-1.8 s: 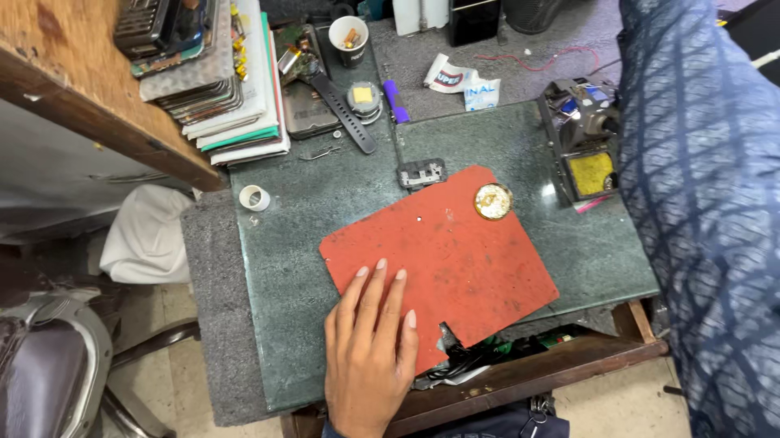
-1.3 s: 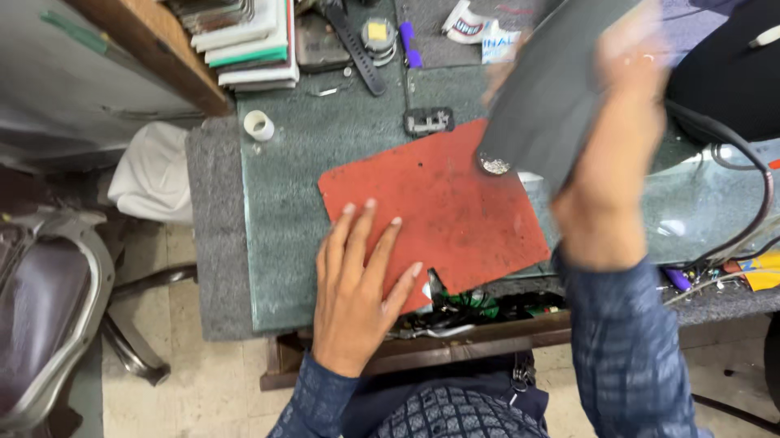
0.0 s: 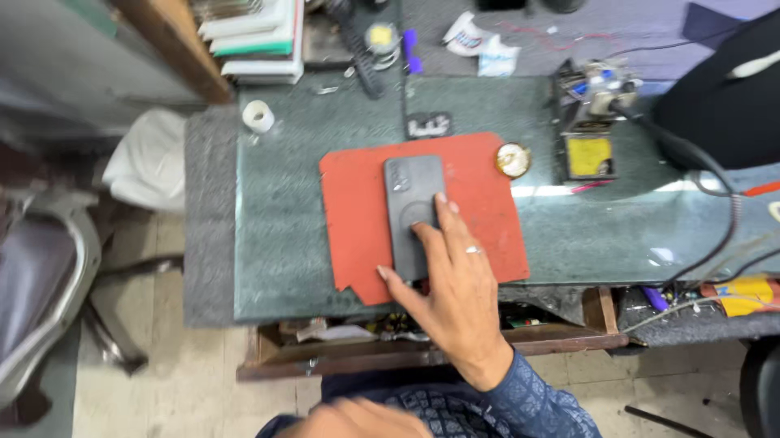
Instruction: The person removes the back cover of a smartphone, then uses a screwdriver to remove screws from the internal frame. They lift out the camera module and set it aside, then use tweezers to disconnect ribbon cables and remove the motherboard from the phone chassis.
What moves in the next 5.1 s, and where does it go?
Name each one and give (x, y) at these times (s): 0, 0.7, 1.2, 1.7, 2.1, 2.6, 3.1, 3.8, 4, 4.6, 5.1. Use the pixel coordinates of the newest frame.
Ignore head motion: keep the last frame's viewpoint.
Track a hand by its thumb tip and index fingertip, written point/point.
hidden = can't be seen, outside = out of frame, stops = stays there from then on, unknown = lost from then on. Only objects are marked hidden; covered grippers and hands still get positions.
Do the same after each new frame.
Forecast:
black smartphone: (416, 217) (468, 192) (436, 183) (415, 184) (418, 189) (408, 199) (404, 176) (431, 193) (406, 190) (378, 191) (391, 200)
dark protective phone case: (416, 217) (474, 191) (466, 172) (450, 175) (449, 187) (409, 196) (405, 179) (504, 148) (506, 162) (458, 187) (477, 164)
dark Redmi back cover: hidden hidden hidden hidden hidden hidden hidden (431, 193) (406, 190) (378, 191) (396, 198)
left hand: outside (403, 271)/(394, 222) (426, 217)/(423, 200) (406, 215)/(401, 196) (403, 214)/(403, 189) (449, 256)/(414, 175) (421, 230)/(416, 187) (428, 242)/(429, 191) (401, 227)/(408, 176) (357, 203)/(385, 165) (413, 224)/(355, 153)
right hand: (387, 269)/(420, 223) (474, 224)/(482, 202) (483, 201)/(474, 185) (486, 241)/(467, 181) (481, 251)/(464, 197) (452, 263)/(443, 219) (441, 243)/(442, 216) (537, 185)/(542, 157) (531, 202)/(548, 169) (461, 250)/(491, 226) (453, 254)/(471, 223)

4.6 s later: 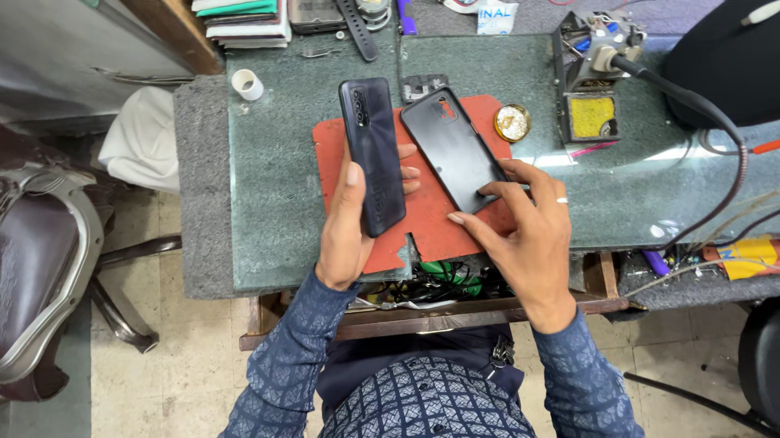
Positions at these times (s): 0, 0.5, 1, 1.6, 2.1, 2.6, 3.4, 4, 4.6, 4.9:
black smartphone: (373, 156) (386, 166) (393, 169) (405, 162) (406, 162) (408, 162) (420, 178) (431, 181) (434, 173) (433, 170)
dark protective phone case: (455, 150) (466, 126) stops
dark Redmi back cover: (373, 156) (391, 163) (397, 167) (410, 160) (411, 161) (416, 162) (434, 176) (450, 160) (452, 152) (454, 152)
left hand: (351, 168)/(380, 130) (409, 189)/(348, 118) (430, 192)/(336, 106) (445, 197)/(356, 91) (444, 200)/(367, 91) (448, 207)/(378, 95) (434, 223)/(405, 117) (455, 232)/(429, 131) (439, 219)/(454, 148) (439, 218)/(454, 150)
right hand: (459, 216)/(490, 190) (450, 219)/(468, 187) (439, 240)/(433, 204) (449, 241)/(446, 211) (445, 243)/(443, 212) (445, 240)/(445, 216) (435, 199)/(444, 169) (453, 181)/(463, 153) (469, 188)/(470, 167) (473, 187)/(471, 167)

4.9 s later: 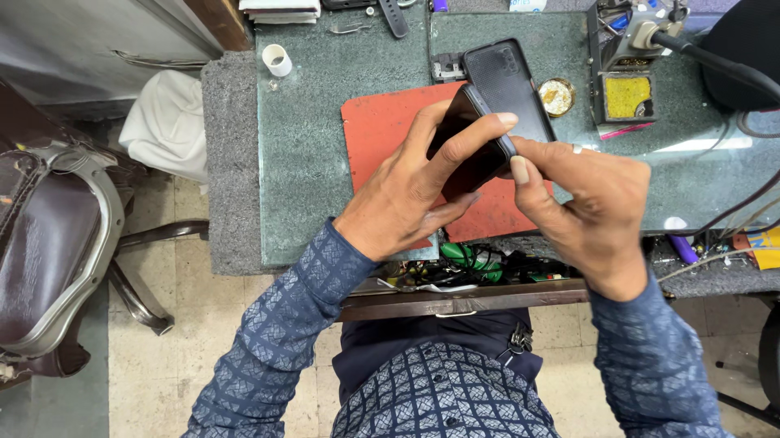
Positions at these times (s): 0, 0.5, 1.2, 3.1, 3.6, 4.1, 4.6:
black smartphone: (472, 144) (480, 152) (493, 155) (432, 143) (433, 144) (412, 136) (406, 136)
dark Redmi back cover: (494, 124) (507, 138) (522, 146) hidden hidden hidden hidden
left hand: (472, 195)/(499, 119) (477, 205)/(491, 109) (487, 204)/(477, 92) (416, 142)/(394, 104) (416, 144)/(396, 109) (396, 135)/(366, 103) (389, 134)/(355, 95)
right hand: (513, 161)/(510, 140) (531, 168)/(510, 133) (516, 118)/(505, 103) unknown

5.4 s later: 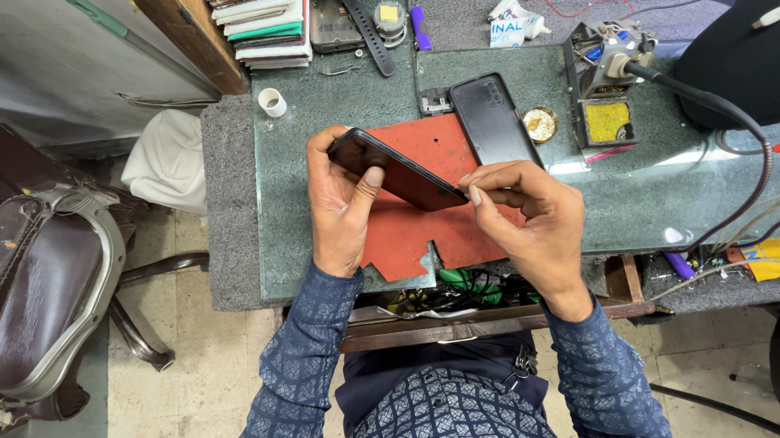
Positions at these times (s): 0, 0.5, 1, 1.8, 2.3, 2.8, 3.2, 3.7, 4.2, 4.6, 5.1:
black smartphone: (397, 169) (397, 169) (399, 170) (402, 169) (399, 165) (398, 161) (397, 131) (430, 69) (439, 75) (432, 77) (415, 78)
left hand: (383, 167)/(349, 132) (383, 168)/(351, 132) (385, 169)/(353, 133) (385, 167)/(354, 133) (382, 165)/(352, 131) (391, 168)/(347, 119) (395, 132)/(359, 90) (427, 59)/(410, 25) (433, 71)/(414, 33) (427, 67)/(415, 34) (411, 59)/(403, 37)
right hand: (475, 194)/(477, 184) (475, 195)/(473, 183) (475, 186)/(473, 179) (504, 131)/(503, 128) unknown

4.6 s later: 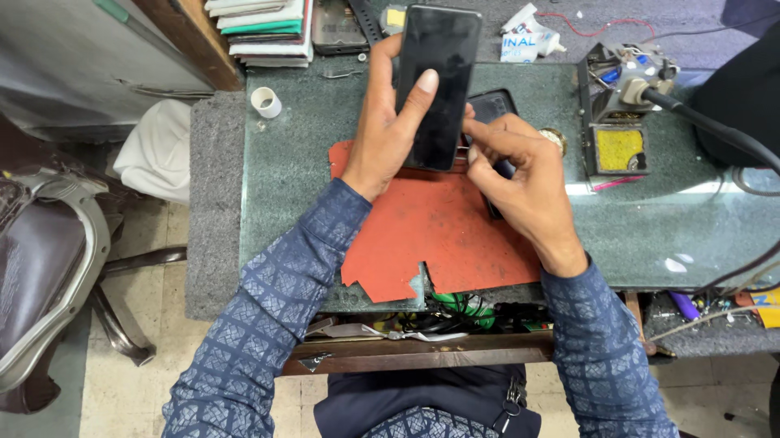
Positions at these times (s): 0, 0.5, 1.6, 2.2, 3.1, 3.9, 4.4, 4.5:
black smartphone: (436, 89) (418, 88) (417, 108) (410, 107) (423, 119) (437, 129) (463, 148) (469, 152)
left hand: (431, 78)/(421, 42) (415, 68)/(408, 44) (437, 85)/(397, 20) (412, 75)/(389, 39) (449, 98)/(406, 48) (475, 124)/(431, 58) (476, 144)/(463, 84) (482, 152)/(469, 89)
right hand: (473, 159)/(461, 126) (477, 149)/(463, 134) (461, 189)/(455, 148) (455, 191)/(446, 149) (460, 184)/(457, 157) (465, 183)/(468, 165) (480, 169)/(491, 162) (486, 169)/(498, 167)

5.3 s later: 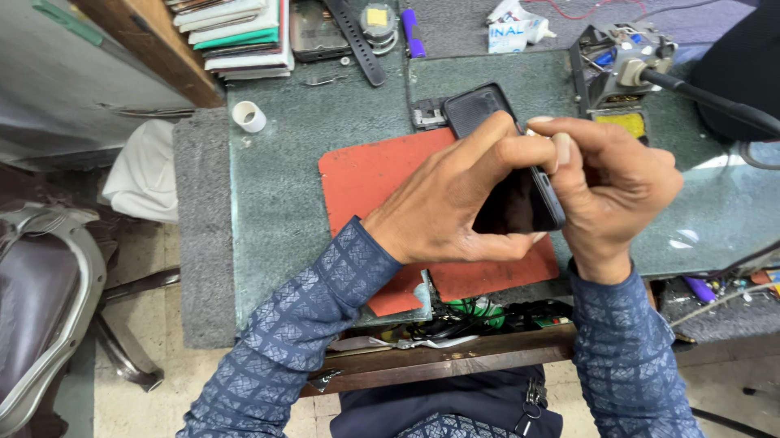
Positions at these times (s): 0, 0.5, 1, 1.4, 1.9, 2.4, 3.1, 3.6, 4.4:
black smartphone: (522, 197) (398, 110) (431, 98) (431, 99) (418, 98) (422, 106) (403, 132) (406, 148) (419, 206)
dark Redmi back cover: hidden (409, 108) (438, 95) (441, 93) (425, 89) (453, 85) (427, 109) (408, 145) (419, 203)
left hand: (517, 239)/(535, 159) (399, 69)/(363, 34) (461, 115)/(377, 16) (458, 130)/(371, 15) (429, 122)/(375, 16) (434, 130)/(392, 21) (395, 68)/(429, 54) (415, 123)/(433, 107) (441, 188)/(452, 154)
right hand: (561, 132)/(552, 123) (472, 187)/(452, 148) (475, 175)/(468, 137) (489, 167)/(481, 125) (476, 169)/(463, 117) (493, 154)/(492, 108) (460, 181)/(465, 137) (530, 118)/(534, 101) (525, 128)/(529, 107)

